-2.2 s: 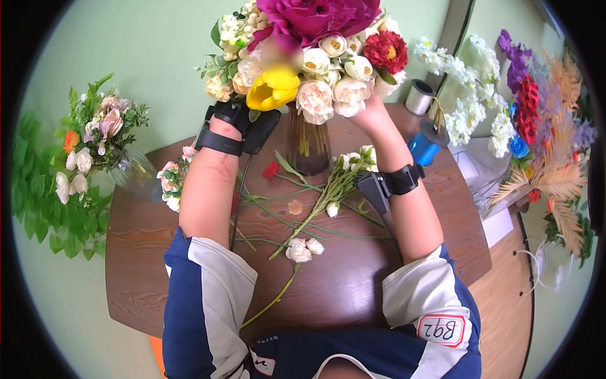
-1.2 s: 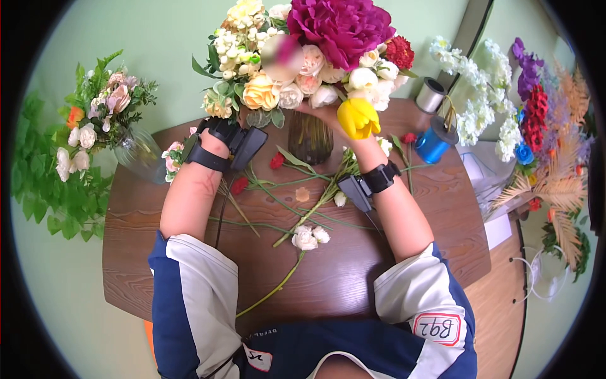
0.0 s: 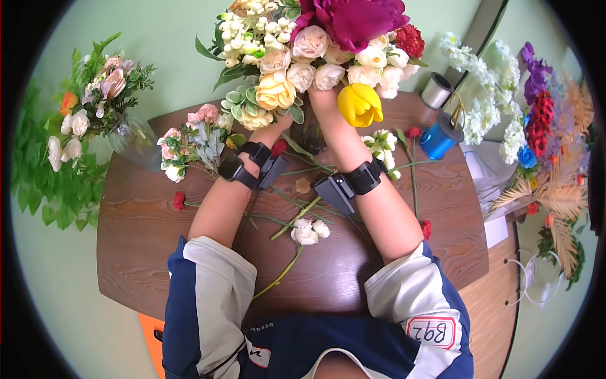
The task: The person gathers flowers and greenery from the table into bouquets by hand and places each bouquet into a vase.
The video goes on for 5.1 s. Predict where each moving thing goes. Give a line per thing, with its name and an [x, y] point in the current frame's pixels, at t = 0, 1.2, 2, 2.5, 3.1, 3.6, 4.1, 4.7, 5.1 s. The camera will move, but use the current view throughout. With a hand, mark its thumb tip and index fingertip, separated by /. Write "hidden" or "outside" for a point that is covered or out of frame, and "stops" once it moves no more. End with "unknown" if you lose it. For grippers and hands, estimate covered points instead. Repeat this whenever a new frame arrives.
large mixed bouquet with magenta peony and yellow tulip: [315, 53] [327, 40] [336, 38] [327, 44] stops
red flower with yellow center and leaf: [295, 155] [295, 155] [295, 155] [295, 155] [304, 157] [302, 137] [265, 144] [255, 134] [252, 140]
spray of small white buds on thick green stem: [311, 206] [311, 206] [311, 206] [311, 206] [327, 190] [323, 190] [295, 197] [277, 183] [273, 182]
single white bud on long stem with leaf: [343, 192] [343, 192] [343, 192] [343, 192] [343, 192] [339, 198] [330, 219] [328, 226] [331, 225]
left hand: [304, 112]/[303, 96] [259, 33]/[261, 27] [333, 54]/[336, 43] [295, 120]/[280, 105] [291, 195]/[283, 186] [279, 184]/[272, 181] [274, 162]/[274, 147] [261, 147]/[260, 137] [253, 140]/[261, 143]
right hand: [302, 75]/[300, 74] [316, 89]/[326, 68] [322, 89]/[328, 65] [346, 122]/[352, 103] [335, 187]/[339, 171] [330, 165]/[333, 162] [294, 174]/[298, 166] [284, 192]/[279, 174] [289, 181]/[283, 173]

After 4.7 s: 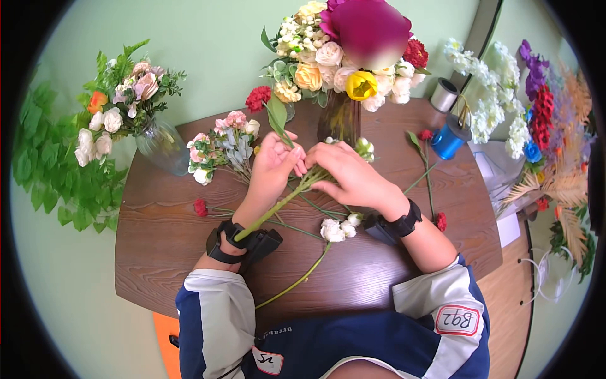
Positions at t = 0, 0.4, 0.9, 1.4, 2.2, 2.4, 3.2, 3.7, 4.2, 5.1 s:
red flower with yellow center and leaf: [284, 137] [280, 144] [247, 152] [184, 126] outside outside [273, 16] [286, 10] [309, 32] hidden
spray of small white buds on thick green stem: [312, 177] [308, 176] [315, 181] [343, 175] [343, 192] [343, 192] [347, 195] [346, 195] [348, 193] [344, 187]
single white bud on long stem with leaf: [355, 219] [357, 219] [356, 222] [375, 239] [375, 239] [375, 239] [375, 239] [375, 239] [375, 239] hidden
left hand: [295, 147]/[293, 138] [285, 142]/[292, 145] [245, 133]/[254, 136] [171, 119]/[179, 114] outside outside [308, 36]/[293, 30] [296, 12]/[292, 2] [302, 37]/[307, 27] [294, 284]/[283, 274]
right hand: [317, 187]/[312, 170] [321, 177]/[315, 169] [326, 173]/[312, 162] [354, 166]/[335, 162] [350, 194]/[346, 174] [350, 192]/[346, 174] [353, 190]/[349, 171] [351, 191]/[349, 174] [353, 189]/[359, 177] [355, 241]/[352, 221]

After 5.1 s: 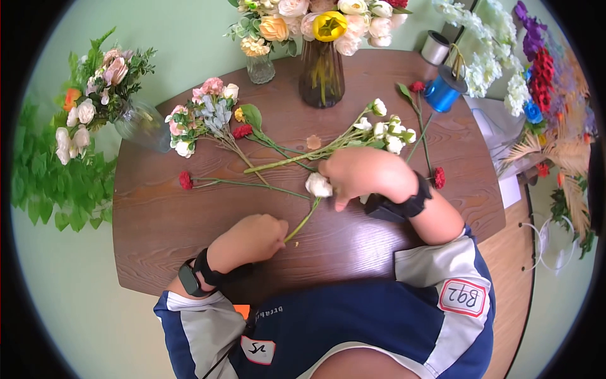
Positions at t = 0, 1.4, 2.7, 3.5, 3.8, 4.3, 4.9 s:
pale pink-white blossoms on curved stem: [316, 203] [293, 192] [286, 181] stops
single white bud on long stem with leaf: hidden [374, 167] [502, 53] outside outside outside outside
left hand: [285, 251]/[272, 241] [251, 190]/[249, 181] [240, 168]/[241, 168] stops
right hand: [345, 199]/[340, 178] [410, 145]/[411, 136] [462, 57]/[453, 54] outside outside outside outside

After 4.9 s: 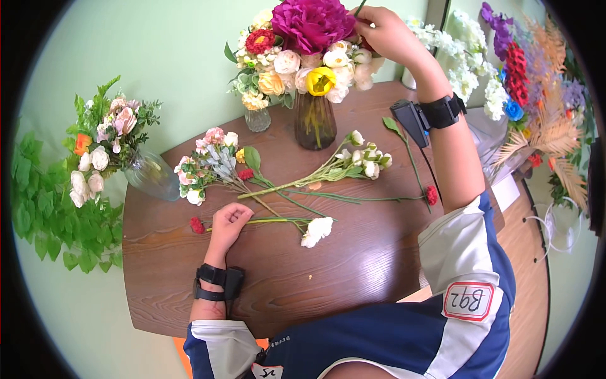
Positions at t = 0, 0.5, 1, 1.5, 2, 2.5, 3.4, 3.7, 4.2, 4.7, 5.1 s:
single white bud on long stem with leaf: [361, 8] [365, 13] [368, 11] hidden hidden hidden outside outside [351, 16] [361, 18] [361, 18]
left hand: [250, 212]/[250, 214] [250, 212]/[250, 214] [249, 212]/[249, 214] [250, 213]/[250, 214] [250, 212]/[250, 213] [250, 213]/[249, 214] [250, 213]/[250, 214] [250, 213]/[249, 214] [251, 213]/[250, 214] [238, 206]/[237, 205] [249, 220]/[244, 204]
right hand: [354, 18]/[355, 21] [370, 0]/[373, 6] outside outside outside outside/[338, 3] [357, 1]/outside outside [358, 12]/[351, 10] [402, 72]/[398, 74] [322, 202]/[332, 192]

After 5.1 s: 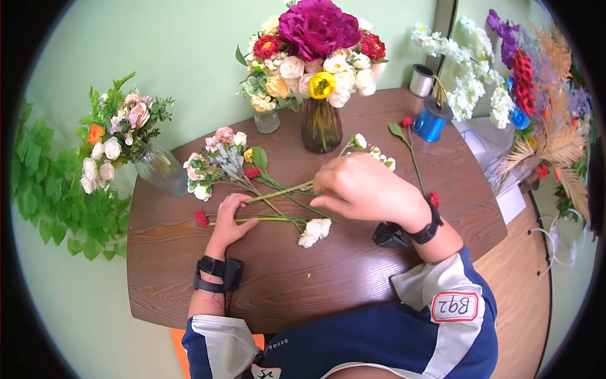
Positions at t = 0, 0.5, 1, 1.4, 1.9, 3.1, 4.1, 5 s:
spray of small white buds on thick green stem: [309, 186] [309, 186] [304, 188] [309, 192] [332, 184] stops
pale pink-white blossoms on curved stem: [293, 221] [293, 221] [293, 221] [289, 257] [266, 284] [261, 286] stops
small clear ribbed glass vase: [267, 121] [267, 121] [267, 121] [253, 139] [260, 188] [275, 183] stops
bunch of pink and white roses with gray leaves: [217, 162] [217, 162] [217, 162] [217, 162] [219, 166] [215, 153] [182, 151] [194, 148]
red carnation on long thin stem: [202, 219] [202, 219] [202, 219] [201, 212] [202, 216] [199, 208] [205, 184] [211, 167]
red flower on long green stem: [252, 172] [252, 172] [252, 172] [252, 172] [247, 216] [235, 210] stops
small yellow flower with leaf on long stem: [248, 154] [248, 154] [248, 154] [248, 154] [258, 205] [249, 191] stops
left hand: [253, 217]/[249, 201] [250, 206]/[250, 207] [249, 204]/[248, 210] [261, 213]/[253, 220] [235, 196]/[234, 209] [220, 193]/[225, 195] [204, 197]/[208, 192] [207, 195]/[214, 193]
right hand: [321, 200]/[331, 191] [311, 197]/[316, 190] [246, 102]/[254, 76] [235, 129]/[238, 116] [240, 182]/[236, 169] [271, 267]/[271, 254] [301, 209]/[305, 207] [358, 168]/[363, 165]

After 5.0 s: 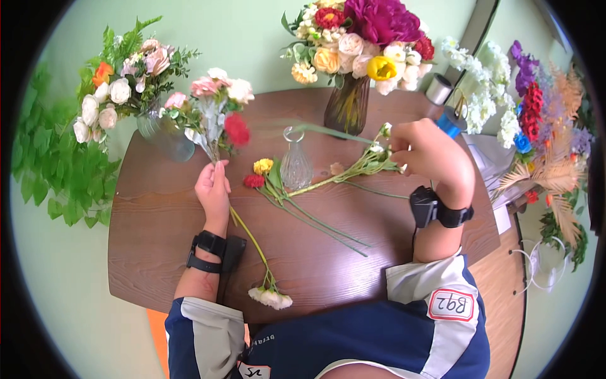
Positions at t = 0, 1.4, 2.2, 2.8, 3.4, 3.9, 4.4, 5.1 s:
bunch of pink and white roses with gray leaves: [208, 111] [243, 126] stops
red carnation on long thin stem: [237, 130] [567, 75] [542, 96] [506, 83] [540, 100] [568, 71] hidden [512, 27]
left hand: [219, 163]/[226, 162] [246, 171]/[242, 181] stops
right hand: [397, 156]/[403, 154] [400, 39]/[403, 39] [386, 47]/[391, 44] [381, 49]/[385, 47] [416, 35]/[409, 34] [461, 27]/[437, 36] [439, 22]/[423, 34] [388, 40]/[394, 45]

